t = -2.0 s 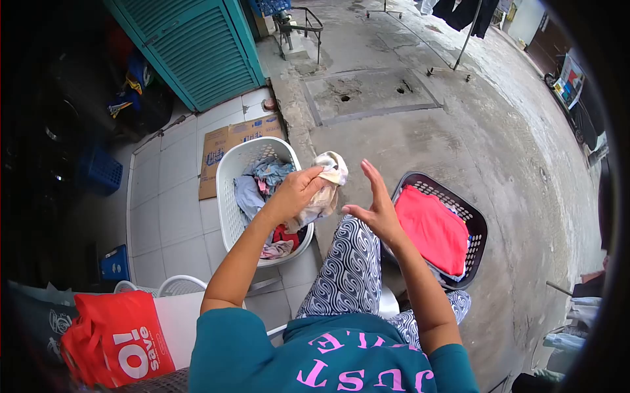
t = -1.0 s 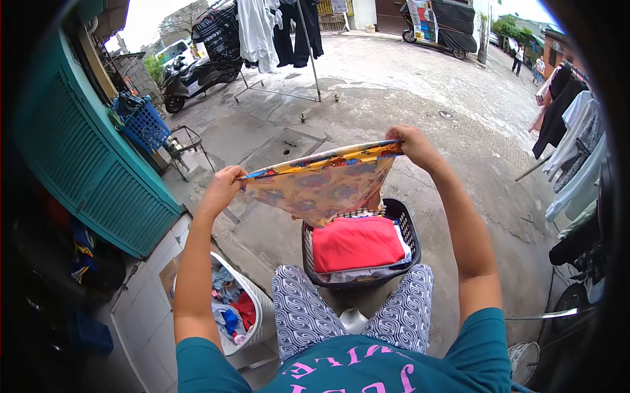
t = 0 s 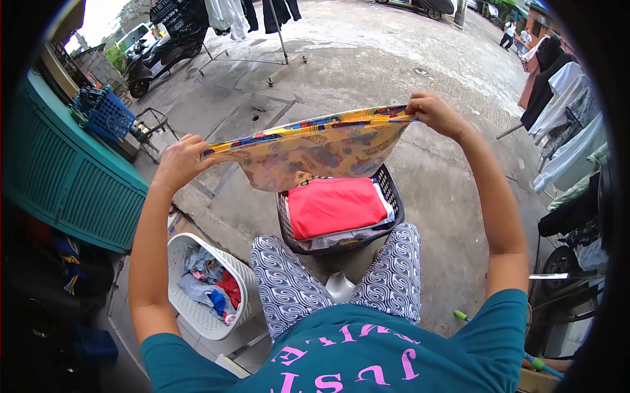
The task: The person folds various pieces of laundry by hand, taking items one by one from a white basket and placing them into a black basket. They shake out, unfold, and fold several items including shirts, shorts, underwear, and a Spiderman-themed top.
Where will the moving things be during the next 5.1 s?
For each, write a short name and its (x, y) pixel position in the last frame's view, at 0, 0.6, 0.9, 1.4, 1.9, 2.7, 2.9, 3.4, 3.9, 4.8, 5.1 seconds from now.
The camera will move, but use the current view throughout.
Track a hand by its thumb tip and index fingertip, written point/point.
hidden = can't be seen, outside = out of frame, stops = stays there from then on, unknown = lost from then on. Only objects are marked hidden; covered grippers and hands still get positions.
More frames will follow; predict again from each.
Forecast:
cream cartoon-print shirt with yellow collar: (315, 151) (316, 119) (319, 163) (326, 125) (339, 202) (330, 203) stops
red polo shirt: (229, 288) (229, 288) (229, 288) (229, 288) (229, 288) (229, 288) (229, 288) (229, 288) (232, 282) (225, 254) (284, 264)
left hand: (209, 154)/(202, 153) (203, 156)/(198, 150) (203, 130)/(198, 129) (227, 114)/(227, 108) (281, 259)/(281, 253) (274, 198)/(270, 191) (253, 211)/(248, 204) (217, 294)/(217, 294) (245, 290)/(241, 291) (195, 249)/(200, 237) (235, 267)/(233, 260)
right hand: (417, 113)/(410, 113) (431, 133)/(434, 123) (447, 102)/(445, 103) (435, 96)/(430, 89) (427, 224)/(422, 220) (395, 180)/(398, 173) (379, 200)/(378, 191) (371, 239)/(366, 233) (375, 247)/(369, 243) (278, 205)/(277, 202) (326, 238)/(327, 238)

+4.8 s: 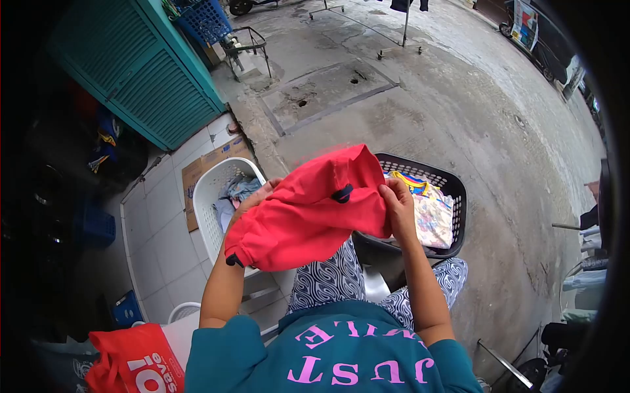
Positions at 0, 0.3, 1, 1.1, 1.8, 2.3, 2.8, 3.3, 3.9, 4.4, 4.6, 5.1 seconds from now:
red polo shirt: (307, 211) (342, 242) (360, 237) (365, 233) (446, 118) (434, 183) (476, 79) (431, 181) (411, 227) (410, 204) (403, 206) (403, 206)
left hand: (270, 188)/(279, 178) (291, 220)/(291, 212) (347, 207)/(355, 200) (343, 202)/(349, 194) (360, 84)/(366, 70) (369, 131)/(380, 132) (374, 94)/(377, 84) (404, 112)/(408, 98) (358, 248)/(364, 241) (381, 191)/(378, 168) (369, 224)/(374, 208) (281, 203)/(276, 196)
right hand: (381, 187)/(381, 183) (394, 236)/(394, 237) (412, 239)/(411, 234) (421, 230)/(420, 228) (523, 141)/(524, 138) (519, 167)/(519, 165) (539, 174)/(538, 156) (523, 180)/(520, 174) (444, 279)/(445, 271) (449, 212)/(459, 201) (422, 230)/(432, 213) (435, 243)/(435, 234)

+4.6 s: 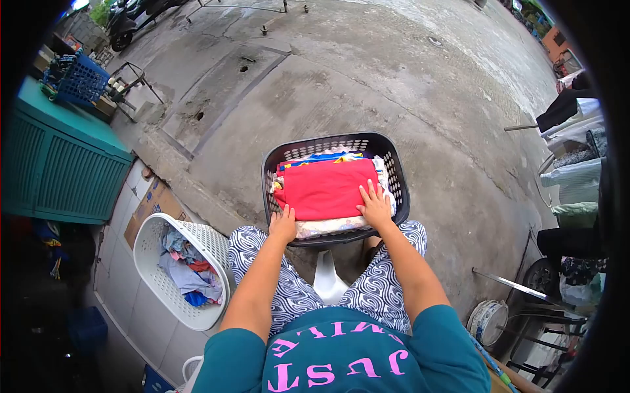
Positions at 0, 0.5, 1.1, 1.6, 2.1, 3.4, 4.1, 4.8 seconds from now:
pink and white printed underwear: (212, 290) (212, 290) (223, 276) (189, 269) (293, 183) (334, 214) (330, 222) (323, 198)
left hand: (298, 224)/(297, 204) (199, 251)/(192, 246) (224, 270)/(220, 268) (168, 252)/(170, 245) (253, 190)/(255, 182) (333, 220)/(334, 213) (345, 256)/(354, 243) (290, 216)/(290, 210)
right hand: (357, 208)/(361, 186) (373, 221)/(371, 212) (354, 235)/(346, 231) (196, 255)/(194, 242) (325, 176)/(318, 168) (350, 205)/(351, 194) (351, 231)/(352, 216) (369, 225)/(372, 217)

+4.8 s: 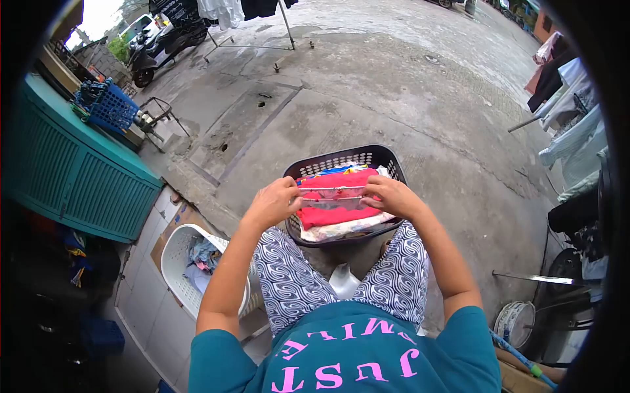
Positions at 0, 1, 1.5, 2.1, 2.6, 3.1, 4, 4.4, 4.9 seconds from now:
pink and white printed underwear: (332, 197) (349, 194) (361, 194) stops
light blue long-sleeved shirt: (197, 278) (197, 278) (197, 278) (206, 284) (208, 287) (215, 169) (362, 236) (376, 222) (359, 189)
left hand: (300, 199)/(300, 195) (320, 214)/(324, 211) (262, 238)/(257, 228) (221, 287)/(217, 287) (215, 299)/(211, 302) (239, 199)/(238, 190) (318, 231)/(317, 207) (342, 195)/(341, 178) (281, 173)/(294, 159)
right hand: (365, 203)/(368, 197) (372, 210)/(370, 208) (358, 238)/(357, 235) (374, 228)/(371, 227) (360, 229)/(355, 227) (371, 211)/(373, 190) (374, 226)/(372, 213) (380, 209)/(379, 179) (430, 167)/(426, 157)

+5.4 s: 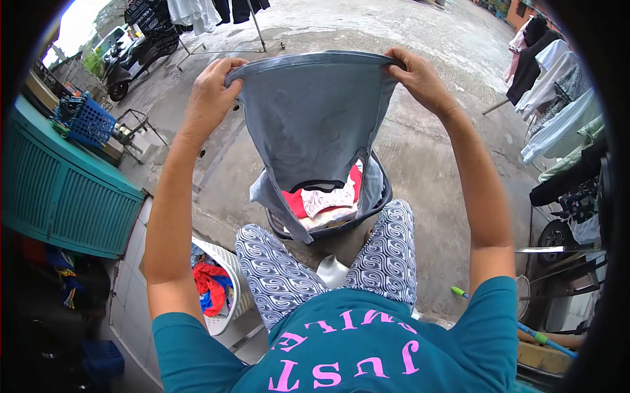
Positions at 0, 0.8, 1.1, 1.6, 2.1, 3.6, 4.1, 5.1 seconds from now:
light blue long-sleeved shirt: (313, 128) (371, 242) (369, 252) (366, 227) (323, 135) (355, 142) (307, 171) (323, 196)
left hand: (238, 81)/(240, 65) (328, 228)/(332, 219) (335, 224)/(325, 219) (318, 197)/(316, 191) (315, 100)/(312, 103) (260, 181)/(263, 178) (263, 247)/(264, 226) (269, 187)/(262, 177)
right hand: (392, 69)/(387, 64) (390, 210)/(391, 213) (374, 205)/(377, 197) (381, 180)/(383, 173) (335, 105)/(334, 106) (401, 92)/(395, 83) (350, 120)/(345, 119) (367, 176)/(366, 173)

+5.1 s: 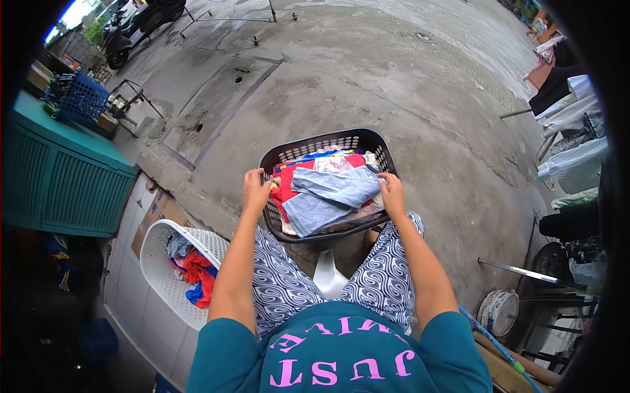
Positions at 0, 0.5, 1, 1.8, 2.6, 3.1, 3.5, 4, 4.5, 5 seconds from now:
red and blue Spiderman top: (200, 277) (197, 277) (192, 280) (259, 280) (259, 271) (198, 229) (257, 207) (255, 280) (296, 317) (354, 200)
left hand: (267, 184)/(260, 172) (206, 285)/(204, 283) (215, 265)/(212, 263) (346, 325)/(357, 305) (267, 220)/(263, 212) (153, 107)/(153, 97) (181, 89)/(191, 86) (264, 61)/(281, 46) (280, 174)/(258, 113) (312, 209)/(314, 181)
right hand: (379, 182)/(379, 178) (350, 243)/(345, 231) (342, 232)/(337, 223) (263, 223)/(256, 226) (291, 250)/(283, 235) (332, 67)/(324, 68) (375, 70)/(366, 67) (280, 55)/(277, 42) (259, 80)/(260, 36) (326, 16)/outside

